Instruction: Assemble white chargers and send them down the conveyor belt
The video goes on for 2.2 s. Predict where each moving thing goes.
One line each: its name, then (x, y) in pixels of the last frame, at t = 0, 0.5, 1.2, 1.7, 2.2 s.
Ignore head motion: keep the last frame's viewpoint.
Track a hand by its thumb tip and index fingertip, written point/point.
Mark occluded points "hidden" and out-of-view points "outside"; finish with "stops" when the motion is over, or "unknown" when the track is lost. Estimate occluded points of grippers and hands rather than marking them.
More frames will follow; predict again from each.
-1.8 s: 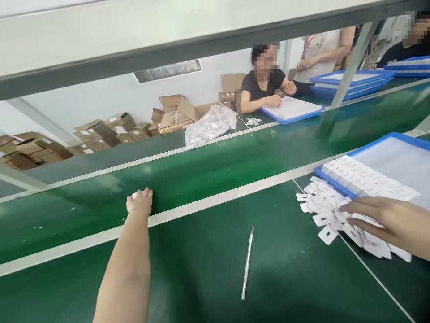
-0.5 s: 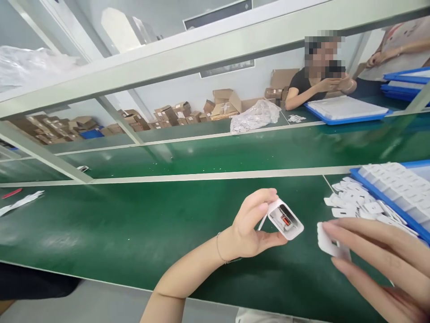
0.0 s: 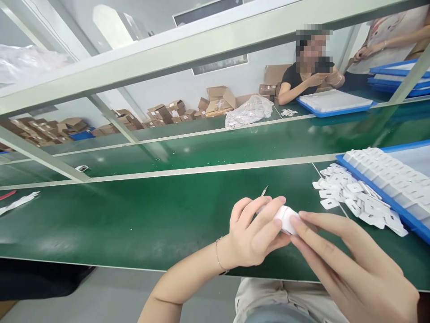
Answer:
white charger body: (284, 220) (286, 247) (294, 266) (291, 235) (295, 237)
white slotted charger cover: (290, 222) (294, 250) (299, 270) (296, 247) hidden
left hand: (294, 236)/(287, 227) (301, 264)/(290, 247) (297, 273)/(294, 272) (296, 278)/(282, 218) (296, 255)/(289, 216)
right hand: (310, 243)/(284, 221) (302, 261)/(290, 234) (302, 277)/(279, 234) (295, 253)/(287, 221) (299, 253)/(288, 224)

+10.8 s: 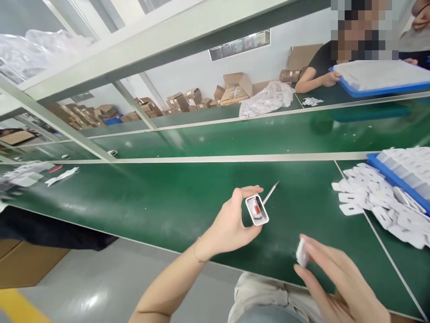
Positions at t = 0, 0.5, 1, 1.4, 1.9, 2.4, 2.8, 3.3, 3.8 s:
white charger body: (257, 209) (302, 257) (313, 304) (302, 280) (294, 270) (306, 279) (320, 302) (326, 298) (324, 290)
white slotted charger cover: hidden (305, 252) (306, 266) (307, 278) (302, 271) (312, 282) (327, 308) (336, 305) hidden
left hand: (260, 219)/(260, 198) (303, 266)/(300, 233) (317, 298)/(316, 302) (313, 286)/(317, 286) (302, 279)/(304, 270) (306, 280)/(312, 288) (314, 301)/(340, 317) (321, 308)/(345, 302) (324, 314)/(338, 317)

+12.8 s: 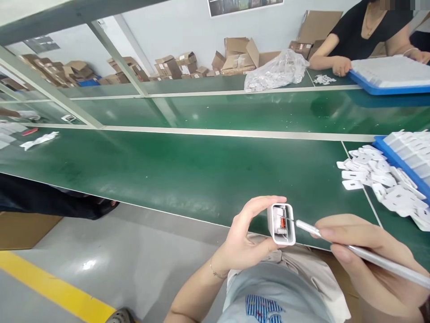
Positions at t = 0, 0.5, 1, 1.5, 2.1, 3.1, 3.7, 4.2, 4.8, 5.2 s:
white charger body: (282, 224) (283, 226) (284, 226) (278, 217) (283, 213) (286, 222) (299, 245) (297, 235) (295, 223) (300, 226)
white slotted charger cover: hidden hidden hidden hidden (332, 209) (294, 222) (305, 248) (299, 236) hidden hidden
silver craft knife: (363, 253) (361, 256) (380, 255) (383, 237) (266, 171) stops
left hand: (291, 245)/(280, 201) (290, 246)/(283, 203) (289, 245)/(288, 207) (281, 231)/(282, 201) (288, 227)/(282, 199) (293, 240)/(297, 227) (306, 253)/(306, 240) (291, 244)/(302, 250) (299, 246)/(289, 196) (306, 263)/(293, 205)
right hand: (330, 243)/(322, 237) (328, 246)/(316, 244) (354, 240)/(338, 243) (342, 215)/(334, 217) (327, 197)/(320, 198) (293, 219)/(288, 196) (297, 227)/(276, 222) (302, 218)/(276, 205) (295, 240)/(297, 205) (298, 245)/(299, 218)

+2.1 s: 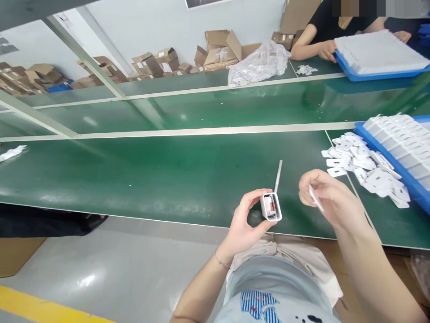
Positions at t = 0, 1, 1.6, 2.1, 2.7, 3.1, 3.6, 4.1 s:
white charger body: (271, 207) (272, 217) (285, 239) (284, 228) (282, 217) (284, 220) (281, 214) (289, 209)
white slotted charger cover: (316, 198) (280, 216) (291, 241) (286, 229) hidden hidden hidden (288, 224)
left hand: (277, 221)/(269, 194) (281, 233)/(282, 222) (292, 245)/(291, 233) (279, 238)/(289, 243) (286, 239)/(275, 190) (290, 257)/(278, 199) (289, 243)/(278, 198) (276, 220)/(277, 188)
right hand: (311, 188)/(304, 190) (279, 213)/(273, 190) (281, 221)/(262, 218) (286, 211)/(263, 200) (283, 233)/(282, 198) (285, 238)/(281, 213) (286, 233)/(274, 211) (289, 223)/(278, 202)

